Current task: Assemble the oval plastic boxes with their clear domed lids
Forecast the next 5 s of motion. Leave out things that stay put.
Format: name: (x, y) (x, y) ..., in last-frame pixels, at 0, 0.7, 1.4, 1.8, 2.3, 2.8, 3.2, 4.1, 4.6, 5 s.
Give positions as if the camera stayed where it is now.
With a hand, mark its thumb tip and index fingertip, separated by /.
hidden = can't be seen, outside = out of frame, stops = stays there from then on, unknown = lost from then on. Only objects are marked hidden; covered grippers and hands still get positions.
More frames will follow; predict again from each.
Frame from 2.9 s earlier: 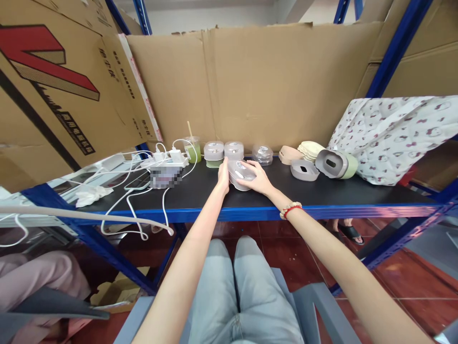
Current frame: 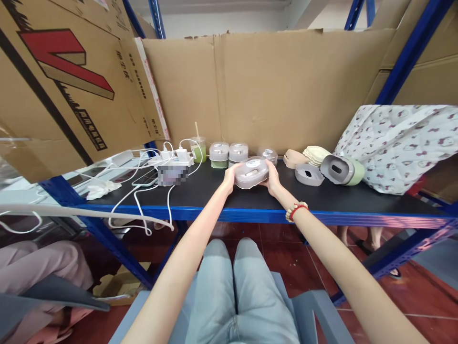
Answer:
grey oval box with clear lid: (251, 173) (237, 173) (219, 171) stops
grey slotted oval box shell: (309, 174) (309, 174) (264, 176) (254, 172) (255, 179) (255, 174) (248, 172) (245, 168) (248, 175) (248, 177)
cream oval base plate: (317, 152) (317, 152) (317, 152) (317, 152) (309, 150) (309, 142) (261, 158) (245, 167) hidden hidden
left hand: (239, 162)/(241, 162) (243, 179)/(240, 167) (248, 174)/(249, 173) (251, 169)/(250, 173) (251, 173)/(252, 176) (247, 166)/(254, 171) (238, 164)/(245, 165) (241, 164)/(239, 162) (240, 165)/(243, 166) (240, 164)/(246, 164)

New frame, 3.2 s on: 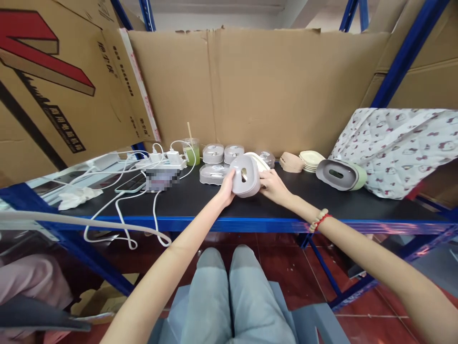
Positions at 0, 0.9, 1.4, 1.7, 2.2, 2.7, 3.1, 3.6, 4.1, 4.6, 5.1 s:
grey slotted oval box shell: (245, 177) (242, 173) (245, 181) (246, 184) (241, 176) (245, 176) (244, 183) (248, 191) (245, 186) stops
cream oval base plate: (259, 162) (241, 173) hidden hidden hidden hidden hidden hidden hidden hidden hidden
clear domed lid: (267, 158) (267, 158) (267, 158) (262, 157) (242, 168) (243, 170) (244, 179) (249, 187) (245, 179) stops
left hand: (234, 168)/(241, 169) (237, 168)/(235, 166) (236, 169)/(240, 170) (237, 168)/(243, 169) (227, 157)/(239, 157) (239, 167)/(234, 162) (238, 165)/(235, 166) (241, 164)/(244, 170) (239, 166)/(245, 168) (229, 169)/(244, 169) (240, 167)/(240, 166)
right hand: (255, 186)/(254, 192) (244, 177)/(247, 178) (253, 165)/(261, 155) (256, 160)/(259, 154) (245, 180)/(243, 166) (247, 165)/(247, 163) (240, 171)/(242, 175) (240, 167)/(241, 174) (245, 162)/(244, 167) (234, 181)/(240, 166) (242, 171)/(244, 163)

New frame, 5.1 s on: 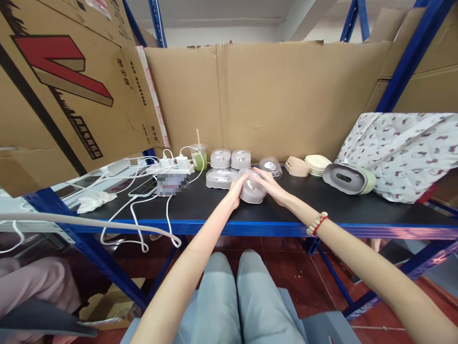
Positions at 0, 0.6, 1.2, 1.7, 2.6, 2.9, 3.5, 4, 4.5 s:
grey slotted oval box shell: (253, 189) (254, 181) (258, 182) (258, 172) (221, 171) stops
clear domed lid: (253, 183) (255, 177) (260, 178) (259, 167) (222, 166) stops
pink slotted oval box shell: (297, 165) (297, 165) (297, 165) (297, 165) (297, 165) (297, 165) (297, 165) (294, 166) (252, 154)
left hand: (248, 172)/(248, 171) (249, 172)/(251, 174) (259, 174)/(255, 179) (258, 176)/(247, 170) (217, 172)/(205, 164) (222, 176)/(207, 164) (229, 177)/(233, 169) (276, 177)/(278, 178) (255, 160)/(256, 156)
right hand: (250, 175)/(251, 167) (254, 177)/(254, 178) (262, 172)/(258, 181) (270, 170)/(270, 168) (225, 175)/(231, 159) (228, 177)/(233, 160) (274, 162)/(274, 154) (293, 169)/(291, 166) (254, 176)/(249, 170)

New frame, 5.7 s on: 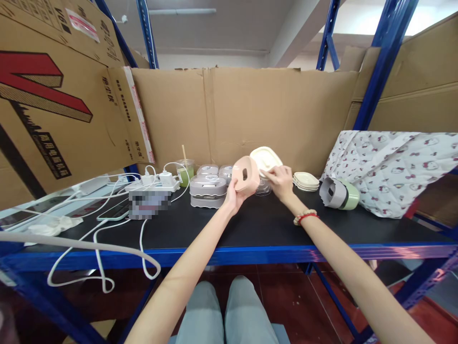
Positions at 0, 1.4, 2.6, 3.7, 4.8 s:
pink slotted oval box shell: (245, 176) (253, 192) (258, 192) (257, 191) (254, 196)
cream oval base plate: (266, 160) (252, 192) hidden hidden hidden
clear domed lid: (263, 186) hidden (275, 165) (261, 192) (255, 188)
left hand: (237, 178)/(247, 174) (248, 177)/(247, 184) (247, 179)/(255, 182) (258, 183)/(248, 176) (238, 179)/(253, 184)
right hand: (266, 174)/(258, 175) (249, 180)/(248, 183) (268, 166)/(269, 160) (253, 177)/(253, 170) (242, 197)/(246, 176)

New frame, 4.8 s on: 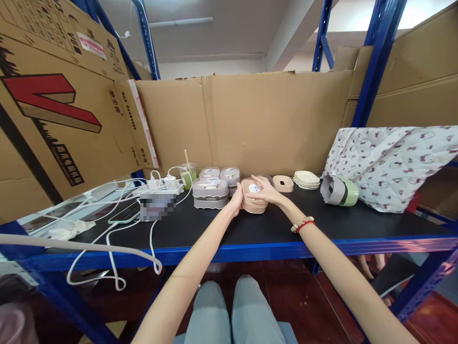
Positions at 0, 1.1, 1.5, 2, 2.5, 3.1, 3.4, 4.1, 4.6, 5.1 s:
pink slotted oval box shell: (254, 197) (254, 194) (254, 195) (250, 189) (251, 184) (255, 201) (253, 202) stops
clear domed lid: (254, 188) (254, 186) (254, 187) (251, 184) (252, 182) (256, 195) (254, 198) (251, 194) stops
clear domed lid: hidden hidden hidden hidden hidden (262, 182) (262, 182) (268, 170) (243, 181) (250, 177)
left hand: (239, 180)/(254, 185) (240, 178)/(255, 183) (245, 179)/(255, 182) (243, 178)/(252, 179) (242, 173)/(245, 175) (263, 208)/(260, 194) (261, 207)/(257, 197) (257, 186)/(254, 182) (244, 175)/(241, 171) (243, 168)/(247, 173)
right hand: (243, 198)/(246, 177) (244, 197)/(244, 178) (245, 187)/(244, 180) (249, 178)/(246, 182) (250, 181)/(251, 178) (252, 191)/(252, 193) (265, 185)/(262, 177) (264, 176)/(266, 169) (275, 177)/(273, 172) (299, 183)/(293, 182)

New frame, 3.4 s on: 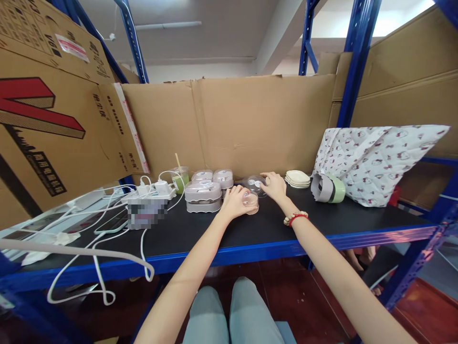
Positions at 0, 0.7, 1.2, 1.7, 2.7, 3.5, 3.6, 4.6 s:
clear domed lid: (255, 183) (260, 171) (236, 183) (242, 178) (277, 209) stops
cream oval base plate: (298, 176) (298, 176) (298, 176) (293, 176) (282, 168) (243, 181) stops
pink slotted oval box shell: (275, 184) (275, 184) (275, 184) (275, 184) (275, 184) (269, 184) (266, 184) (244, 184)
left hand: (254, 208)/(250, 198) (249, 187)/(246, 183) (236, 177)/(233, 173) (234, 170)/(239, 175) unknown
right hand: (257, 186)/(255, 178) (256, 177)/(258, 169) (267, 177)/(265, 172) (291, 182)/(285, 182) (286, 175)/(282, 171) (267, 190)/(266, 190) (265, 189)/(264, 189) (249, 176)/(249, 169)

